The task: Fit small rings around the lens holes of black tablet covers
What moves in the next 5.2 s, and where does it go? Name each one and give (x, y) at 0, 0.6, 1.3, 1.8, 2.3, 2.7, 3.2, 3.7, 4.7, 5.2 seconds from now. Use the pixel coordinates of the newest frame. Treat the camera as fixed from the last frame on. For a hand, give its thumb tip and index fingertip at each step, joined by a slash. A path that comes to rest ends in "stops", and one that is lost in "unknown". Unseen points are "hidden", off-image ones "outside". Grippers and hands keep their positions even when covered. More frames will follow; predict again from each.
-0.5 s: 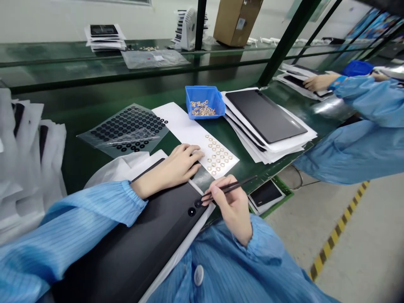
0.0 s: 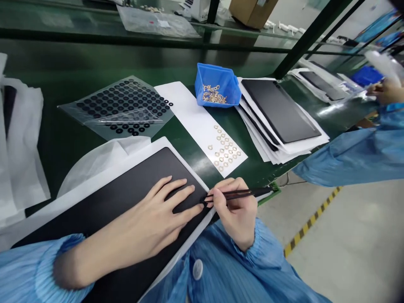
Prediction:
black tweezers: (237, 194) (234, 190) (227, 189) (233, 186) (231, 186) (234, 182) (232, 182) (278, 97) (246, 59) (222, 68)
left hand: (182, 217)/(203, 210) (185, 218)/(202, 210) (184, 215)/(204, 208) (184, 215)/(202, 209) (182, 219)/(205, 211) (180, 219)/(204, 211) (180, 218)/(204, 213) (170, 217)/(204, 214) (168, 215)/(203, 214) (167, 214)/(203, 213)
right hand: (214, 189)/(217, 195) (209, 188)/(212, 197) (210, 190)/(215, 194) (206, 192)/(211, 197) (212, 191)/(214, 194) (214, 187)/(215, 193) (207, 190)/(211, 195) (241, 106)/(246, 118) (225, 70)/(227, 75) (215, 78)/(216, 73)

